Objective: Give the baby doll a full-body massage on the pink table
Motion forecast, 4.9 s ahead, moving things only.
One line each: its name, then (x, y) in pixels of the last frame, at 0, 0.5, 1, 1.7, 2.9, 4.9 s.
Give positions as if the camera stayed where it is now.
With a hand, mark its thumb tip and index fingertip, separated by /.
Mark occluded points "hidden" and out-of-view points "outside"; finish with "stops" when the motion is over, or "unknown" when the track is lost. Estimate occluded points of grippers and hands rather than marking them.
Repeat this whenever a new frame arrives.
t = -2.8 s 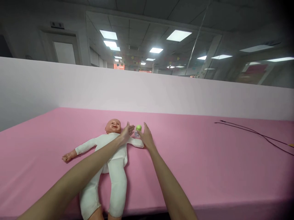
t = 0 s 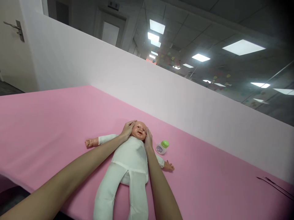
left hand: (137, 121)/(138, 121) (135, 121)/(138, 122) (138, 135)/(134, 124) (134, 130)/(135, 124) (117, 142)/(123, 137) outside
right hand: (146, 127)/(142, 126) (148, 128)/(144, 127) (141, 135)/(146, 129) (146, 135)/(146, 130) (147, 152)/(144, 155) outside

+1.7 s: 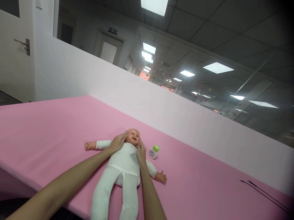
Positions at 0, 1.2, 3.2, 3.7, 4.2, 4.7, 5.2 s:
left hand: (128, 135)/(130, 131) (113, 147)/(118, 142) outside/(116, 208) outside outside (135, 165)/(137, 159) (125, 148)/(125, 141)
right hand: (139, 140)/(139, 136) (139, 156)/(137, 158) outside outside outside (143, 162)/(138, 162) (140, 153)/(137, 154)

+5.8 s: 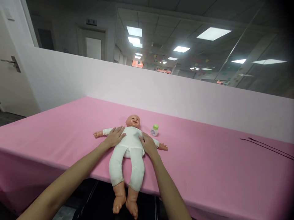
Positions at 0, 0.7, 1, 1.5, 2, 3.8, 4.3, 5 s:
left hand: (124, 134)/(125, 129) (107, 134)/(101, 134) (111, 125)/(107, 122) (125, 139)/(128, 137) (109, 121)/(107, 124) (111, 124)/(111, 126) (120, 134)/(124, 132) (103, 128)/(101, 127)
right hand: (140, 136)/(140, 134) (155, 141)/(162, 143) (155, 132)/(159, 131) (138, 143)/(135, 142) (158, 132)/(157, 135) (157, 132)/(158, 131) (144, 137)/(142, 134) (162, 138)/(162, 139)

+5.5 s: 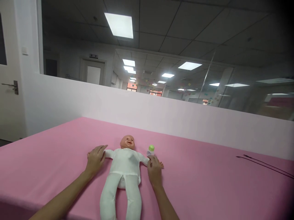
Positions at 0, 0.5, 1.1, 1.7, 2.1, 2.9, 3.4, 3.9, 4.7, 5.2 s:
left hand: (104, 152)/(108, 146) (110, 160)/(115, 157) (111, 155)/(114, 159) (146, 138)/(152, 144) (149, 145)/(157, 152) (120, 155)/(117, 150) (117, 158)/(116, 151) (99, 157)/(95, 155) (106, 162)/(106, 161) (119, 142)/(114, 146)
right hand: (151, 161)/(147, 158) (143, 163)/(141, 158) (146, 161)/(142, 157) (151, 153)/(150, 144) (144, 147)/(144, 140) (139, 161)/(141, 158) (138, 162)/(139, 160) (156, 163)/(158, 167) (142, 171)/(139, 171) (137, 147)/(140, 153)

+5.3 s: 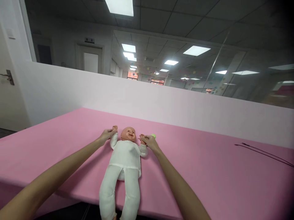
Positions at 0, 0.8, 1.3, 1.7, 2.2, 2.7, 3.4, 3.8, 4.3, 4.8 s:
left hand: (118, 132)/(116, 134) (122, 132)/(116, 136) (104, 165)/(109, 166) (121, 132)/(115, 137) (101, 168)/(107, 165) unknown
right hand: (140, 137)/(142, 143) (137, 136)/(142, 141) (146, 177)/(141, 171) (137, 137)/(140, 142) (145, 174)/(143, 172) (141, 139)/(142, 144) (143, 156)/(141, 152) (140, 142)/(142, 145) (146, 171)/(143, 165) unknown

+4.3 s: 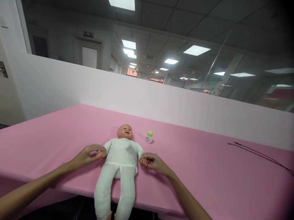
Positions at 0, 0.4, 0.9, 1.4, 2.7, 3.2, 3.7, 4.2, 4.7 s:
left hand: (102, 155)/(105, 152) (91, 139)/(90, 141) (136, 143)/(139, 139) (148, 134)/(146, 136) (139, 127)/(146, 133) (122, 131)/(141, 131) unknown

